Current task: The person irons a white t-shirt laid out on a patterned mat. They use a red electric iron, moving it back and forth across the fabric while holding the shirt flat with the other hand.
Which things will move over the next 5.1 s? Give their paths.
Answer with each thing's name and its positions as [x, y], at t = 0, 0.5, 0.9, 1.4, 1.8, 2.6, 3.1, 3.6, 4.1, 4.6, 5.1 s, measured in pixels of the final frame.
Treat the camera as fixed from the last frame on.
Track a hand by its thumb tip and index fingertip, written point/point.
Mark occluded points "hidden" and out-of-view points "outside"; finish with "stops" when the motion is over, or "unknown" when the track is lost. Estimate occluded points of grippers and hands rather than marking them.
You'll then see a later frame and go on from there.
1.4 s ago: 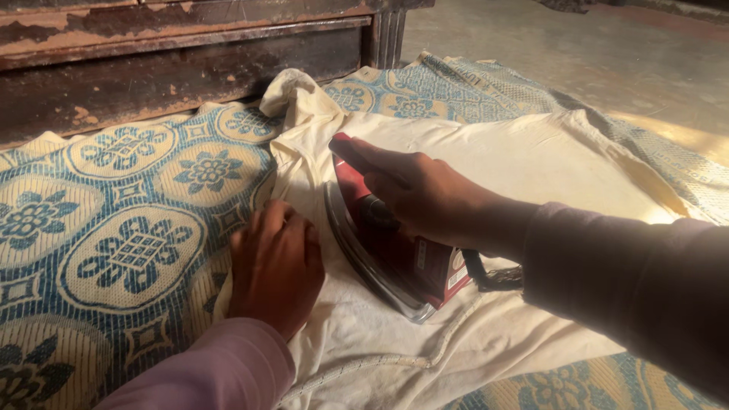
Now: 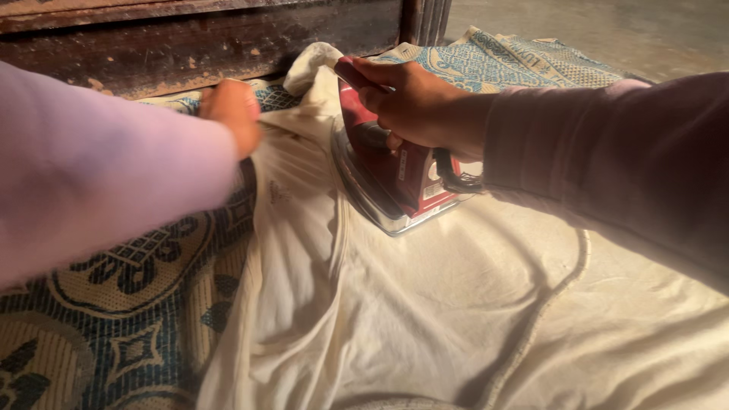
red electric iron: [391, 159] [385, 168] [401, 211] [359, 262] [336, 193] [365, 187] [416, 195] [403, 153] [414, 142] [503, 171] [567, 172]
left hand: [243, 119]/[249, 113] [254, 158]/[273, 131] [260, 171]/[269, 132] [271, 196]/[261, 159] [258, 189]/[258, 158] [256, 193]/[254, 156] [351, 214]/[343, 176] [359, 215]/[347, 178] [361, 200]/[352, 180] [373, 190]/[354, 154] [376, 191]/[354, 154]
right hand: [363, 95]/[354, 56] [355, 104]/[350, 70] [370, 146]/[335, 93] [331, 211]/[292, 150] [301, 137]/[279, 91] [329, 122]/[314, 86] [392, 131]/[374, 88] [377, 91]/[370, 67] [391, 83]/[379, 49] [486, 104]/[480, 67] [548, 111]/[551, 74]

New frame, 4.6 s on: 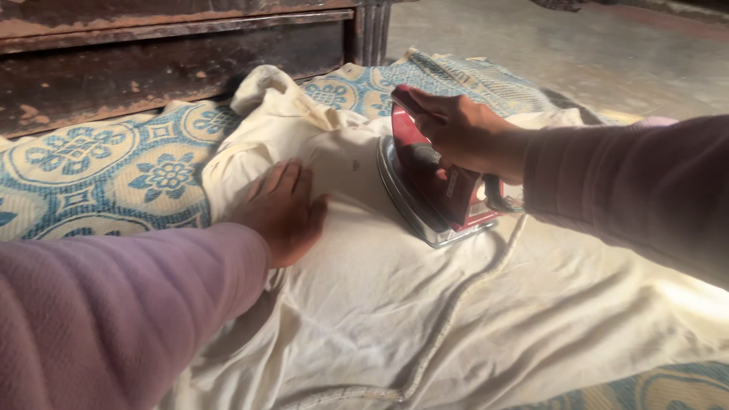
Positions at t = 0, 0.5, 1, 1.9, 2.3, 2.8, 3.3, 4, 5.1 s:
red electric iron: [435, 175] [489, 175] [490, 156] [572, 179] [599, 212] [565, 191] [557, 171] [637, 215] [570, 169]
left hand: [322, 199]/[303, 166] [325, 200]/[303, 167] [324, 200]/[303, 169] [325, 202]/[305, 168] [343, 195]/[337, 163] [446, 205]/[444, 180] [444, 211]/[441, 186] [442, 220]/[437, 189] [439, 233]/[433, 198]
right hand: [414, 117]/[409, 86] [468, 122]/[469, 91] [480, 110]/[474, 79] [563, 131]/[560, 94] [568, 150]/[555, 118] [558, 153]/[534, 108] [549, 124]/[545, 96] [622, 151]/[611, 128] [562, 121]/[557, 91]

